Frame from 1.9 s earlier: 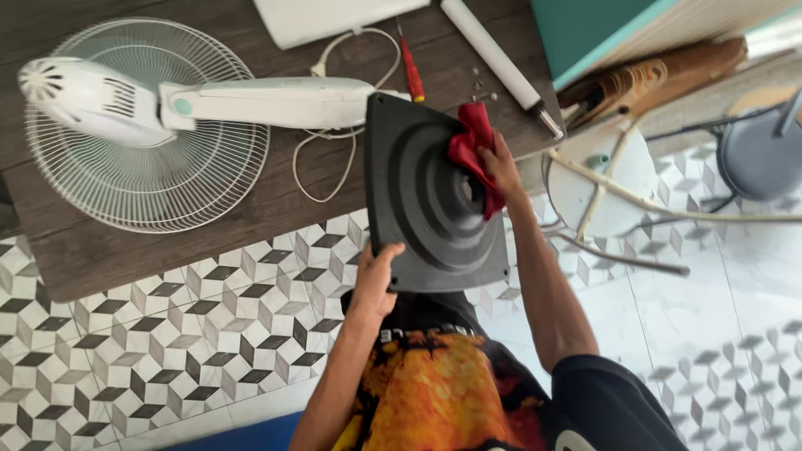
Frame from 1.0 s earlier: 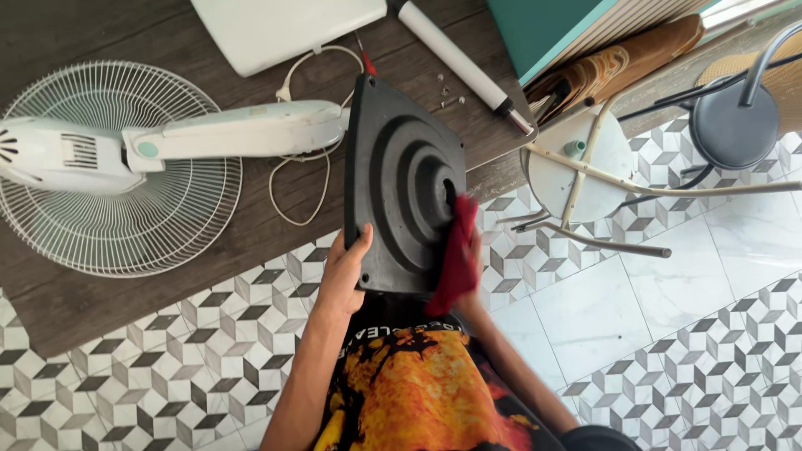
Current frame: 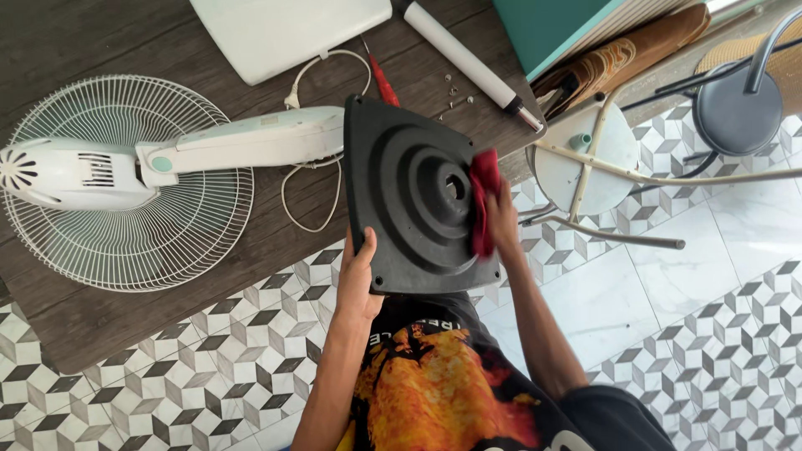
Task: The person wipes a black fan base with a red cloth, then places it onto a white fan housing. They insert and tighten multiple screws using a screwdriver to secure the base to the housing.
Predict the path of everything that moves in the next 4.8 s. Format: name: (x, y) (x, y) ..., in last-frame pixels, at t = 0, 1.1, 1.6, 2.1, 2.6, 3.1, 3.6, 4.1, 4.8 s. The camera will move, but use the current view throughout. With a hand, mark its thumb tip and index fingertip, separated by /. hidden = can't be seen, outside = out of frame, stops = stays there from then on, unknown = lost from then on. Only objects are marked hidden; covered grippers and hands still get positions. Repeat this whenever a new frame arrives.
black square fan base: (420, 198) (425, 218) (427, 209) (419, 199) (423, 207) (408, 199) (417, 190) (431, 201) (436, 212)
red cloth: (484, 200) (488, 255) (409, 262) (395, 255) (395, 133) (470, 180) (476, 216) (400, 226) (430, 124)
left hand: (368, 228)/(367, 207) (394, 258)/(379, 229) (388, 245)/(385, 219) (364, 223)/(370, 209) (391, 233)/(381, 202) (362, 246)/(349, 212) (373, 229)/(359, 205) (393, 233)/(387, 199) (422, 239)/(401, 203)
right hand: (490, 193)/(500, 175) (500, 248)/(506, 236) (423, 263)/(420, 227) (409, 268)/(417, 228) (414, 120)/(423, 89) (478, 179)/(484, 166) (483, 218)/(493, 202) (422, 227)/(425, 185) (446, 131)/(459, 84)

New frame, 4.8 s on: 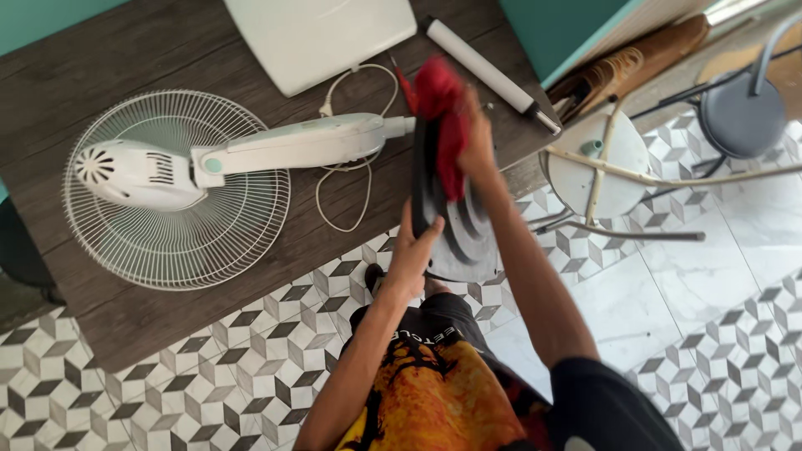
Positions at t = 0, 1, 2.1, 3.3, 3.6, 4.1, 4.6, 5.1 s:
black square fan base: (454, 194) (482, 206) (481, 232) (486, 238) (480, 240) (471, 252) (469, 254) (472, 262)
red cloth: (444, 119) (556, 204) (562, 247) (398, 256) (443, 304) (459, 220) (478, 331) (567, 251)
left hand: (441, 218)/(421, 190) (509, 285)/(512, 237) (453, 291)/(475, 281) (440, 300)/(456, 317) (436, 302)/(461, 287) (422, 310)/(449, 314) (424, 310)/(464, 300) (434, 311)/(449, 305)
right hand: (458, 124)/(467, 80) (529, 217)/(573, 185) (547, 254)/(565, 221) (401, 255)/(383, 241) (442, 296)/(428, 278) (460, 221)/(448, 203) (497, 346)/(471, 322) (582, 256)/(569, 233)

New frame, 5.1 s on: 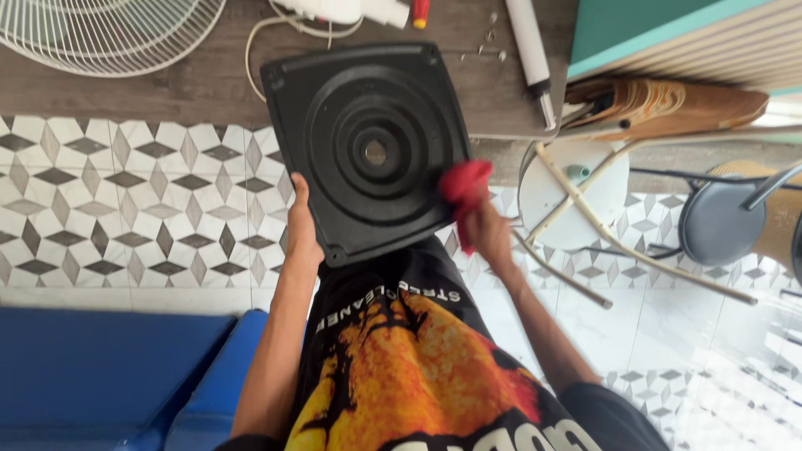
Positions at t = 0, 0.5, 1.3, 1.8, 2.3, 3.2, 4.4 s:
black square fan base: (371, 150) (369, 135) (359, 121) (355, 122) (364, 130) (364, 118) (375, 53)
red cloth: (465, 197) (432, 58) (283, 120) (292, 139) (430, 128) (393, 168) outside
left hand: (296, 175)/(322, 180) (311, 168)/(316, 173) (281, 156)/(311, 174) (278, 156)/(303, 173) (288, 159)/(316, 189) (320, 145)/(323, 159) (322, 65)/(315, 78)
right hand: (473, 210)/(478, 182) (431, 49)/(445, 24) (287, 143)/(291, 105) (306, 155)/(309, 124) (422, 141)/(431, 113) (396, 184)/(398, 169) outside

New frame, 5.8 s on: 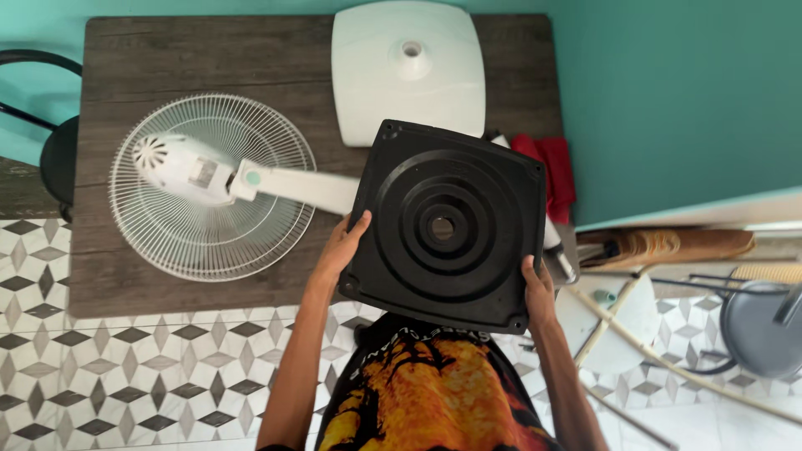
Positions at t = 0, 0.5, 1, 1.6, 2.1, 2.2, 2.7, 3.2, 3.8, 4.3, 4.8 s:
black square fan base: (444, 225) (489, 140) (575, 32) (595, 15) outside outside outside outside (464, 14) (392, 11) (385, 37)
white square fan base housing: (409, 69) (409, 69) (409, 69) (406, 68) (373, 30) (359, 17) outside (383, 69) (379, 85) (360, 64) (362, 59)
left hand: (367, 211)/(372, 208) (390, 96)/(405, 115) (433, 152)/(448, 133) (433, 134)/(457, 113) (400, 79)/(418, 40) (390, 50)/(407, 9) outside (310, 20)/(301, 7) (323, 19)/(315, 24) (296, 45)/(306, 49) (299, 38)/(302, 45)
right hand: (529, 255)/(521, 244) (544, 179)/(557, 168) (617, 79)/(631, 71) (625, 68)/(643, 63) (645, 32)/(670, 27) (654, 18)/(682, 10) (652, 5)/outside (572, 30)/(590, 29) (507, 49)/(520, 47) (444, 27)/(453, 25) (436, 39)/(442, 35)

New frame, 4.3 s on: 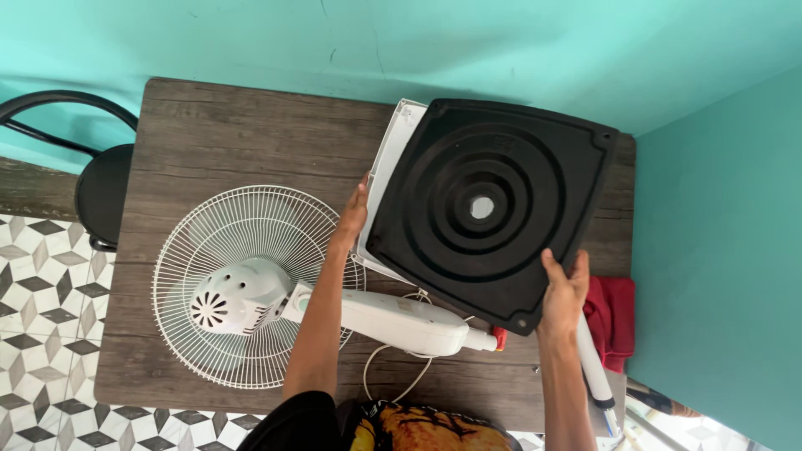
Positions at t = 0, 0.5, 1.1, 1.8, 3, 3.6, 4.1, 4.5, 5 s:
black square fan base: (486, 207) (466, 207) (459, 212) (455, 208) (452, 209) (443, 191) (444, 195) (442, 167) (443, 171)
white square fan base housing: (426, 200) (430, 202) (454, 203) (450, 202) (452, 209) (445, 193) (447, 200) (444, 175) (445, 179)
left hand: (361, 184)/(368, 175) (367, 185)/(366, 174) (392, 202)/(361, 187) (394, 208)/(356, 184) (396, 199)/(371, 186) (387, 192)/(369, 184) (383, 224)/(363, 204) (381, 225)/(368, 206) (381, 219)/(365, 212)
right hand: (548, 251)/(556, 246) (530, 240)/(535, 228) (523, 245)/(529, 235) (525, 246)/(525, 234) (540, 235)/(546, 238) (526, 226)/(517, 228) (513, 297)/(507, 291) (518, 357)/(520, 350) (527, 363)/(531, 361)

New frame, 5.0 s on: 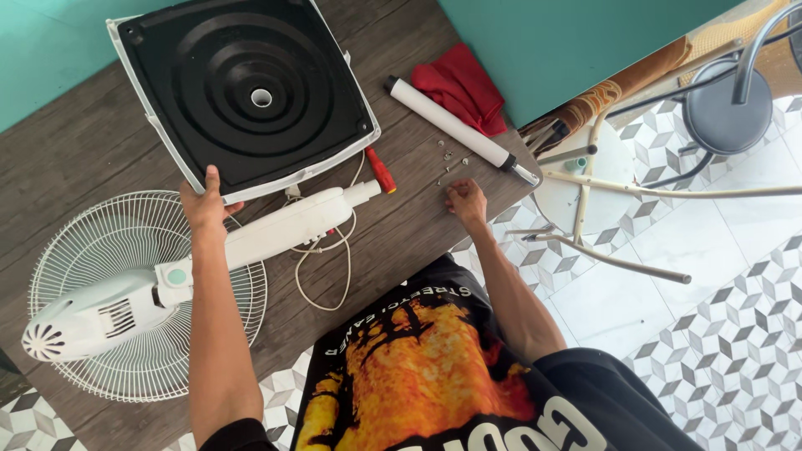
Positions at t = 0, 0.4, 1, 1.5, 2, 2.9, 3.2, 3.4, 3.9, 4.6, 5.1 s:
black square fan base: (248, 90) (246, 92) (251, 97) (262, 97) (256, 85) (265, 92) stops
white square fan base housing: (248, 94) (246, 95) (251, 100) (263, 100) (256, 88) (266, 95) stops
small metal screw: hidden hidden (458, 146) (453, 153) (404, 172) (376, 135) (373, 133) (377, 139) (383, 126) (389, 125) (396, 127)
left hand: (213, 168)/(203, 175) (209, 170)/(202, 176) (216, 181)/(208, 184) (225, 179)/(215, 180) (219, 173)/(210, 173) (281, 137)/(279, 135) (370, 139)/(373, 134) (373, 142)/(376, 140) (379, 131)/(382, 129) (383, 128)/(388, 127) (391, 128)/(390, 123)
right hand: (450, 190)/(454, 186) (456, 166)/(462, 161) (455, 149)/(458, 148) (455, 154)/(455, 154) (411, 177)/(408, 176) (381, 135)/(380, 132) (381, 138)/(379, 136) (383, 141)/(380, 138) (387, 132)/(391, 123) (393, 129)/(392, 122) (403, 126)/(399, 129)

